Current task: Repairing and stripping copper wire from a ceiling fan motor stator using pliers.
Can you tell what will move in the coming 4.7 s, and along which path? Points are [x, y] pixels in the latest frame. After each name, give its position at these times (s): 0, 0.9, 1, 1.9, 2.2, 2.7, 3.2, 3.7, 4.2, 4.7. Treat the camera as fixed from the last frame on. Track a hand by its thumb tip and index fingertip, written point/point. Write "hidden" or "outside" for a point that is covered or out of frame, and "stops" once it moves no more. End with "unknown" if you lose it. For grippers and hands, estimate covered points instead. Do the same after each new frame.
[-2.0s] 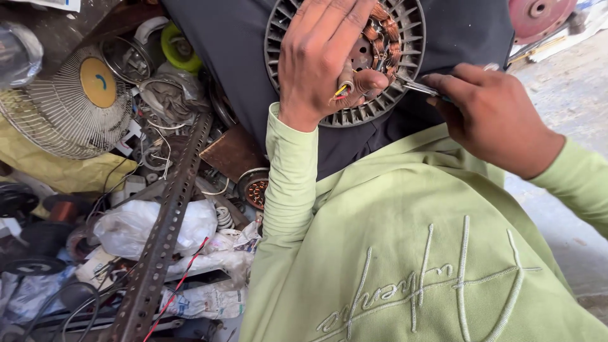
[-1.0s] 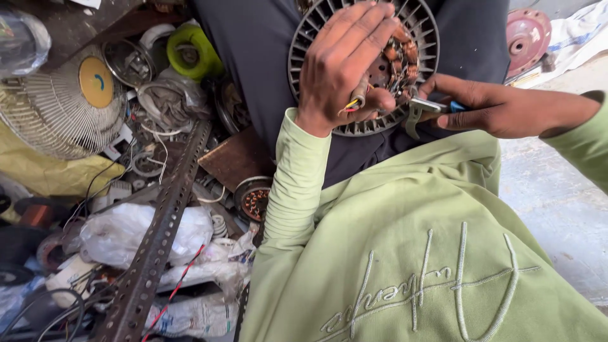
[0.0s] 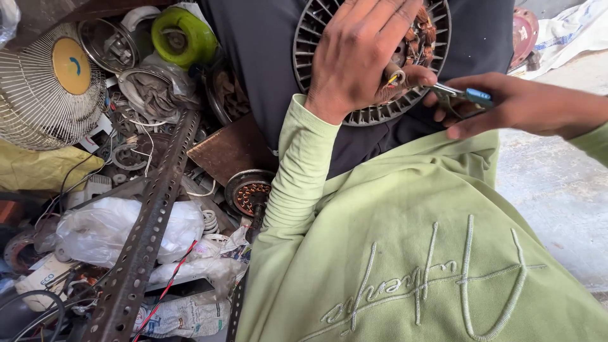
copper-wound fan motor stator: [397, 48] [396, 47] [396, 48] [398, 54] [405, 55] [414, 52] [410, 50] [410, 49] [393, 60] [397, 57]
blue-handled pliers: [453, 93] [444, 91] [442, 92] [425, 111] [428, 122] [428, 121] [459, 113] [465, 102] [451, 95] [457, 95]
left hand: [434, 81]/outside [437, 74]/outside [443, 77]/outside [434, 77]/[406, 10] [425, 90]/[411, 23] [424, 84]/[419, 14] [431, 75]/outside [455, 96]/outside [435, 102]/outside [437, 102]/outside
right hand: [452, 137]/[434, 103] [436, 121]/[433, 105] [432, 121]/[427, 100] [441, 126]/[434, 96] [441, 132]/[428, 131] [441, 128]/[419, 140] [471, 120]/[467, 143] [459, 116]/[467, 119] [457, 100]/[451, 123] [458, 107]/[475, 111]

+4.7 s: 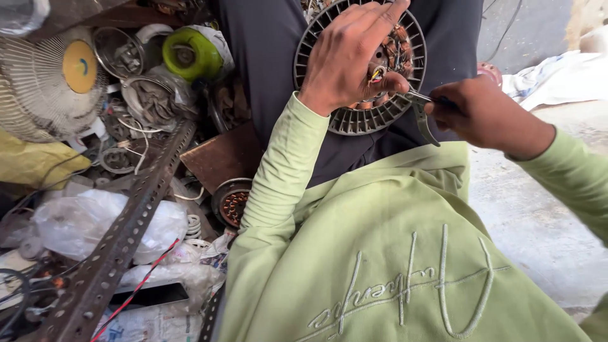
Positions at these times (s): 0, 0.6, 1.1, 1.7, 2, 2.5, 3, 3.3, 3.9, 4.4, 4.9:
copper-wound fan motor stator: [376, 65] [369, 66] [379, 62] [378, 55] [380, 56] [372, 60] [372, 59] [369, 60] [352, 76] stops
blue-handled pliers: [426, 102] [425, 95] [439, 77] [423, 79] [428, 75] [420, 82] [425, 80] [434, 74] [428, 93] [462, 95] [432, 97]
left hand: [408, 93]/outside [406, 93]/outside [421, 77]/outside [419, 77]/outside [419, 81]/outside [413, 83]/outside [417, 81]/outside [421, 77]/outside [398, 144]/[394, 135] [435, 153]/[435, 142] [441, 135]/[451, 112]
right hand: [426, 111]/[441, 117] [431, 97]/[442, 106] [453, 77]/[465, 85] [428, 90]/[434, 81] [434, 85]/[440, 80] [430, 85]/[444, 91] [435, 91]/[441, 86] [450, 77]/[454, 76] [438, 100]/[448, 96] [471, 109]/[471, 97] [434, 103]/[445, 107]

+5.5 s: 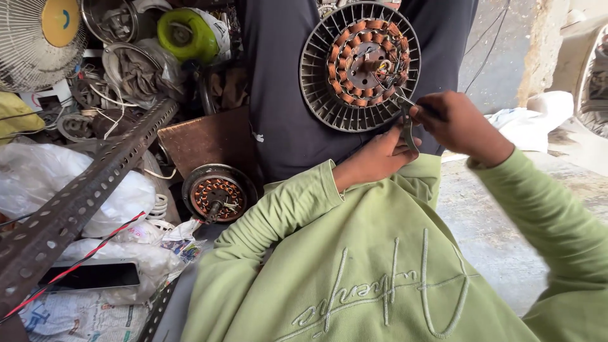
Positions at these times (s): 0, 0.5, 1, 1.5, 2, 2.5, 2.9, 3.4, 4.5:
copper-wound fan motor stator: [368, 64] [366, 58] [371, 64] [371, 65] [369, 66] [371, 67] [372, 73] [370, 74] [382, 79]
blue-handled pliers: [410, 106] [410, 106] [409, 106] [411, 103] [411, 112] [410, 118] [408, 118] [401, 125] [386, 134]
left hand: [414, 153]/[416, 125] [402, 80]/[382, 9] [404, 58]/[402, 21] [392, 63]/[400, 23] [400, 64]/[397, 27] [383, 76]/[402, 29] [398, 78]/[400, 35] [379, 84]/[399, 36] [413, 86]/[403, 41]
right hand: [412, 111]/[416, 117] [408, 113]/[419, 116] [411, 110]/[422, 115] [412, 109]/[421, 115] [403, 123]/[410, 112] [418, 142]/[403, 110] [415, 140]/[397, 135] [392, 155]/[391, 148] [377, 142]/[383, 135]

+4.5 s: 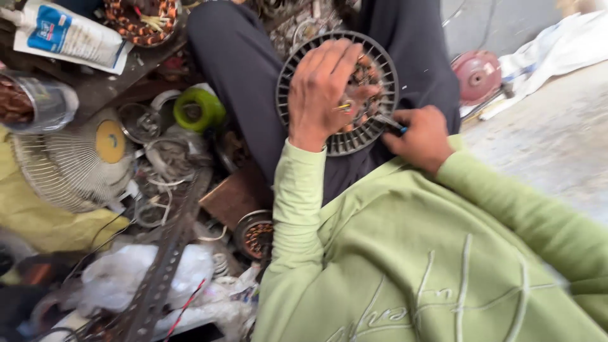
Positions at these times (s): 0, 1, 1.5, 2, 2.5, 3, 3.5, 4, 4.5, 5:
blue-handled pliers: [391, 123] [397, 117] [405, 111] [403, 122] [404, 128] [391, 123] [391, 130] [395, 128] [406, 116] [405, 98]
left hand: [379, 86]/[355, 43] [370, 82]/[348, 46] [366, 81]/[345, 43] [344, 94]/[346, 43] [355, 96]/[347, 49] [372, 89]/[352, 51] [369, 94]/[352, 57] [371, 96]/[347, 60] [370, 90]/[349, 53] [374, 81]/[353, 42]
right hand: [385, 136]/[390, 125] [409, 133]/[416, 121] [416, 124]/[420, 118] [419, 142]/[410, 116] [395, 145]/[409, 129] [376, 140]/[408, 131] [403, 142]/[397, 124] [393, 139]/[402, 148] [407, 122]/[428, 125] [409, 106]/[409, 108]

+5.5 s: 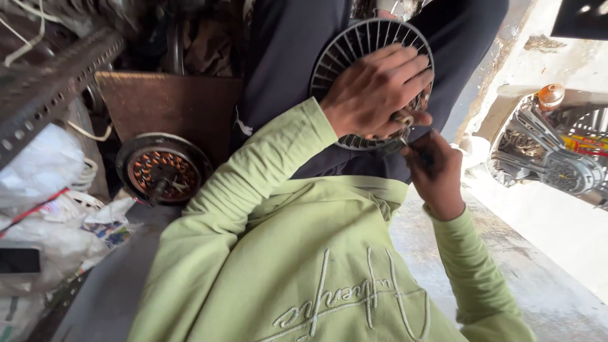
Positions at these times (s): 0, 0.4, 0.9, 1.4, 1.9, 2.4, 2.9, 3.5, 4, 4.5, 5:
copper-wound fan motor stator: [391, 97] [400, 99] [394, 102] [395, 106] [414, 110] [428, 116] [429, 123] [408, 105] [399, 109] stops
blue-handled pliers: [406, 144] [403, 154] [398, 151] [381, 156] [383, 155] [410, 166] [405, 172] [409, 159] [401, 155] [407, 149] [404, 150]
left hand: [428, 116]/[426, 73] [428, 126]/[439, 68] [427, 126]/[433, 70] [421, 125]/[431, 70] [429, 119]/[428, 65] [429, 116]/[441, 56] [414, 125]/[441, 75] [435, 119]/[439, 61] [430, 146]/[444, 88] [440, 139]/[437, 87] [441, 139]/[434, 86]
right hand: [411, 150]/[414, 146] [398, 178]/[396, 145] [376, 171]/[376, 162] [366, 165]/[375, 168] [385, 163]/[372, 174] [406, 176]/[405, 185] [404, 187]/[408, 185] [408, 171]/[415, 173] [403, 164]/[405, 172] [413, 156]/[413, 169] [403, 161]/[396, 162]

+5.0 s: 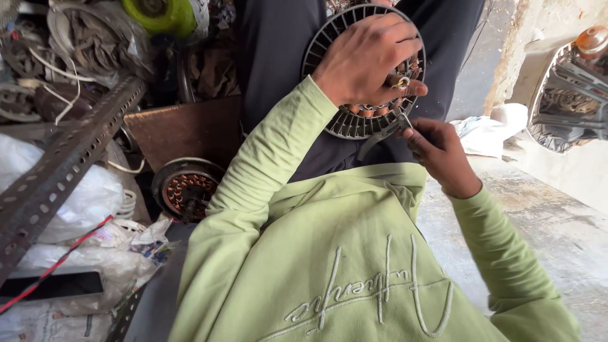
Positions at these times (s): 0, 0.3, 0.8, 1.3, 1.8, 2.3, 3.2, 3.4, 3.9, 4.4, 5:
copper-wound fan motor stator: [382, 74] [383, 72] [380, 72] [378, 77] [376, 79] [373, 88] [378, 96] [378, 98] [378, 95] [388, 99] [391, 102]
blue-handled pliers: [404, 122] [414, 115] [409, 116] [405, 122] [399, 131] [399, 135] [376, 143] [384, 145] [371, 142] [364, 141] [379, 140]
left hand: [430, 96]/[412, 46] [429, 97]/[414, 46] [430, 94]/[410, 49] [423, 101]/[406, 54] [387, 88]/[412, 50] [381, 96]/[406, 58] [406, 116]/[402, 66] [402, 112]/[403, 66] [405, 114]/[398, 67] [413, 110]/[401, 70] [414, 117]/[401, 73]
right hand: [405, 132]/[399, 136] [417, 121]/[416, 118] [412, 124]/[419, 124] [406, 129]/[408, 129] [398, 154]/[395, 125] [398, 169]/[381, 151] [366, 151]/[374, 143] [375, 163]/[383, 155] [356, 154]/[365, 147] [361, 145]/[373, 147] [396, 159]/[389, 142]

